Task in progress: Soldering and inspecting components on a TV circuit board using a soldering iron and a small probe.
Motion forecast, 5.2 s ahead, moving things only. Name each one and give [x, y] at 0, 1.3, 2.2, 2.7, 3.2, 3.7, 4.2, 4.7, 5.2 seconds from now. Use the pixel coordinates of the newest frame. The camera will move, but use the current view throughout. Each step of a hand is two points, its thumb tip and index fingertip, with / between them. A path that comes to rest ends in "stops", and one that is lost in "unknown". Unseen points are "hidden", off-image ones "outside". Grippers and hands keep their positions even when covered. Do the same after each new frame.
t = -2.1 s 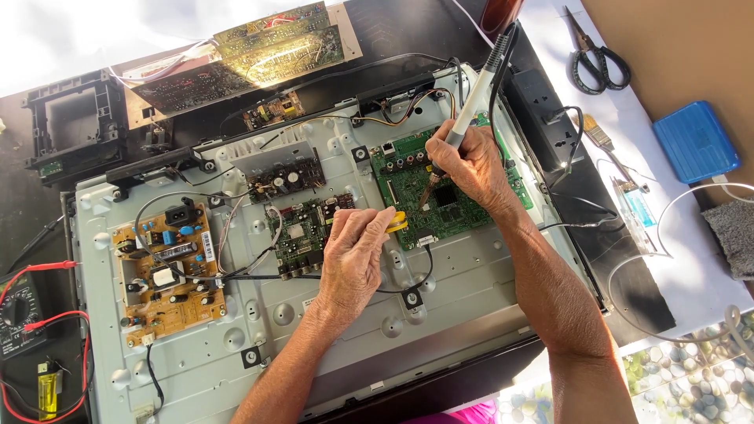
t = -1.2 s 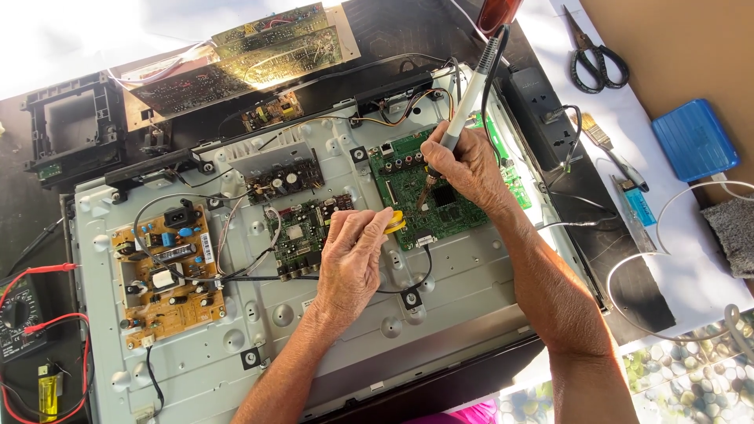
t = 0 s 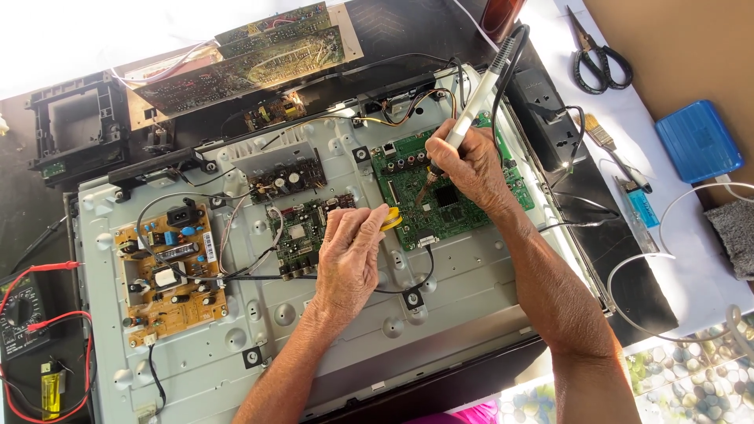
white and grey soldering iron: [470, 113] [461, 120] [455, 126] [450, 129] [448, 132] [447, 133] [446, 134] [441, 136] [440, 138]
yellow solder wire spool: [390, 219] [386, 217] [389, 224] [385, 222] [384, 233] [391, 230] stops
left hand: [378, 229]/[387, 206] [375, 229]/[382, 206] [374, 231]/[385, 206] [369, 228]/[379, 202] [361, 230]/[382, 206] [377, 233]/[386, 208] stops
right hand: [429, 140]/[424, 141] [420, 149]/[416, 159] [420, 172]/[416, 164] [418, 159]/[416, 170] [417, 165]/[414, 173] [416, 163]/[412, 176] [414, 162]/[413, 175] [411, 166]/[410, 176] [410, 167]/[409, 177]

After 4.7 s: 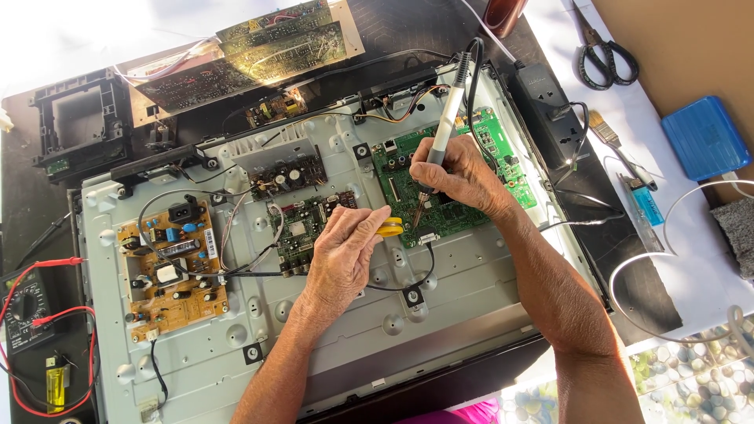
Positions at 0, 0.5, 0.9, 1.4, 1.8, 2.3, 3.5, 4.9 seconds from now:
white and grey soldering iron: [443, 133] [442, 134] [442, 135] [442, 134] [441, 136] [440, 136] [443, 134] [459, 125]
yellow solder wire spool: [390, 226] [391, 229] [391, 228] [390, 228] [391, 228] [389, 227] [392, 227] [375, 213]
left hand: [380, 231]/[390, 208] [380, 233]/[390, 211] [380, 232]/[391, 211] [379, 231]/[388, 210] [377, 230]/[388, 210] [373, 229]/[386, 209] [378, 231]/[389, 212] [365, 219]/[370, 196]
right hand: [413, 163]/[411, 173] [411, 164]/[410, 174] [413, 167]/[410, 176] [412, 170]/[409, 174] [411, 184]/[407, 184] [409, 175]/[406, 173] [406, 179]/[416, 185] [419, 145]/[421, 160]

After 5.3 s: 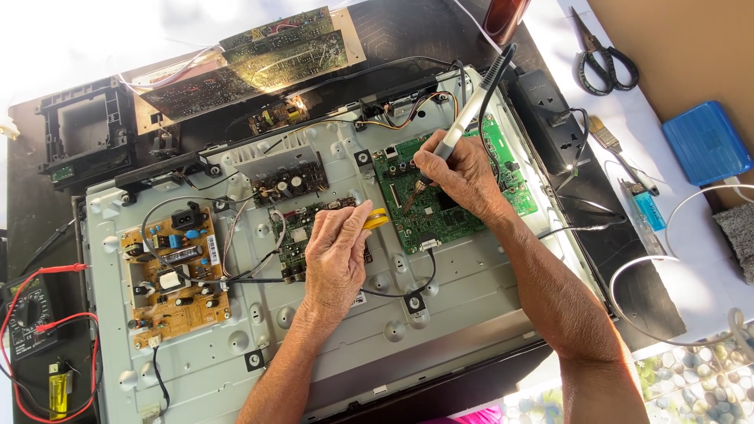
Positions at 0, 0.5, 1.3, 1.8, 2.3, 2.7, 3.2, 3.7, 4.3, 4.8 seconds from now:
yellow solder wire spool: [375, 218] [375, 217] [371, 212] [373, 211] [371, 210] [370, 210] [369, 210] [370, 211] [373, 211] [350, 214]
left hand: [365, 226]/[370, 203] [365, 225]/[370, 202] [361, 221]/[366, 198] [363, 220]/[366, 197] [362, 219]/[366, 196] [360, 219]/[364, 196] [360, 220]/[363, 195] [362, 220]/[365, 196] [364, 220]/[367, 198] [341, 225]/[341, 198]
right hand: [415, 154]/[422, 166] [419, 162]/[418, 162] [421, 172]/[418, 150] [420, 161]/[421, 162] [420, 156]/[420, 160] [419, 153]/[420, 158] [419, 151]/[421, 157] [418, 149]/[419, 157] [418, 145]/[419, 154] [413, 148]/[410, 153]

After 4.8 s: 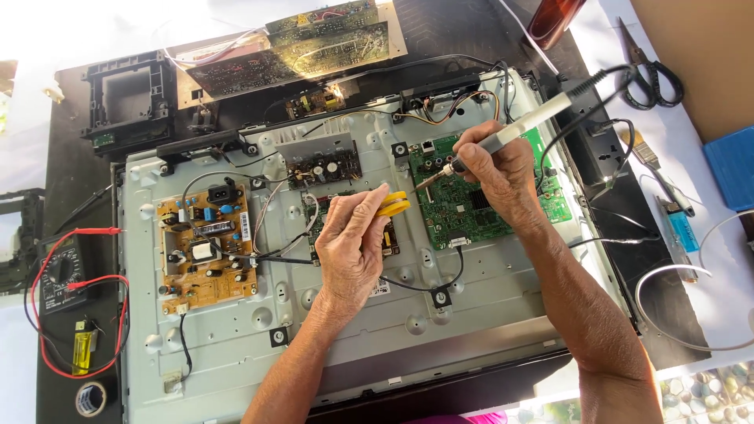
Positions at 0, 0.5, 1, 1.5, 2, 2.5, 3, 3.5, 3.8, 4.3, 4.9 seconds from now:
white and grey soldering iron: [504, 137] [399, 131] [386, 157] [384, 161] [393, 163] [408, 160] [406, 167] [401, 167] [394, 167] [346, 190] [229, 227]
yellow solder wire spool: [392, 204] [319, 229] [279, 229] [283, 233] [260, 234] [260, 229] [270, 226] [193, 276] [184, 289] [157, 313] [169, 325]
left hand: [382, 213]/[386, 187] [311, 240]/[307, 216] [273, 240]/[266, 217] [275, 243]/[269, 220] [254, 241]/[245, 220] [253, 240]/[243, 218] [264, 238]/[251, 217] [192, 289]/[172, 269] [184, 303]/[160, 285] [158, 330]/[128, 314] [173, 336]/[147, 324]
right hand: [460, 145]/[455, 149] [357, 143]/[351, 129] [344, 180]/[341, 164] [345, 180]/[345, 180] [354, 173]/[355, 170] [358, 167]/[360, 160] [351, 178]/[355, 170] [349, 177]/[353, 168] [328, 184]/[333, 170] [262, 222]/[268, 192] [170, 273]/[165, 254]

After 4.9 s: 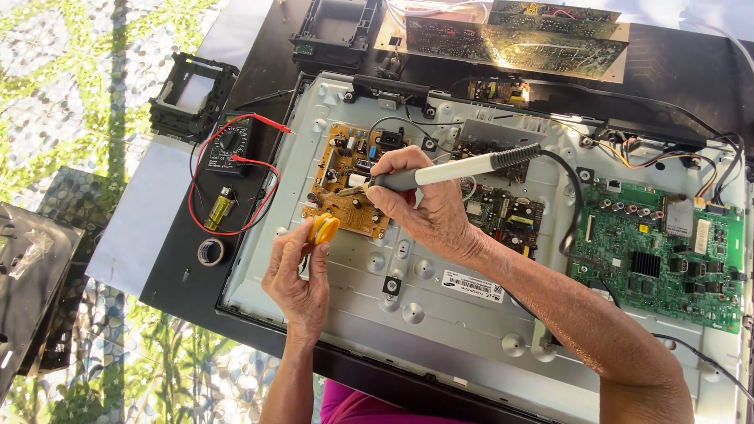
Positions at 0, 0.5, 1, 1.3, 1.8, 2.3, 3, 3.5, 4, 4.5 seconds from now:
white and grey soldering iron: [434, 174] [431, 178] [401, 170] [376, 180] [372, 179] [371, 182] [372, 179] [365, 194] [373, 210] [381, 189]
right hand: [369, 189]/[371, 171] [374, 201]/[380, 190] [355, 186]/[357, 175] [343, 193]/[347, 183] [340, 195]/[345, 184] [334, 192]/[338, 178] [334, 192]/[342, 176] [334, 200]/[337, 186] [333, 215]/[347, 199] [347, 203]/[342, 186]

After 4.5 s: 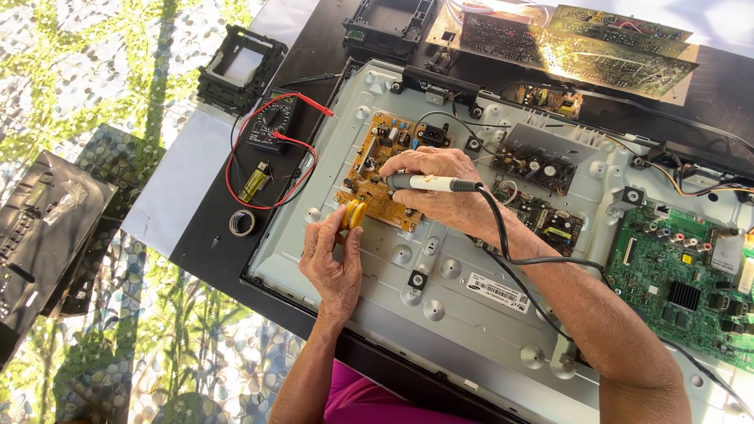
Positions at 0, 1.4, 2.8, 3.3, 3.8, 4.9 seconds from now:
yellow solder wire spool: [352, 216] [355, 202] [359, 195] [358, 190] stops
left hand: [356, 225]/[343, 207] [361, 210]/[345, 192] [367, 205]/[347, 187] [365, 198]/[346, 182] stops

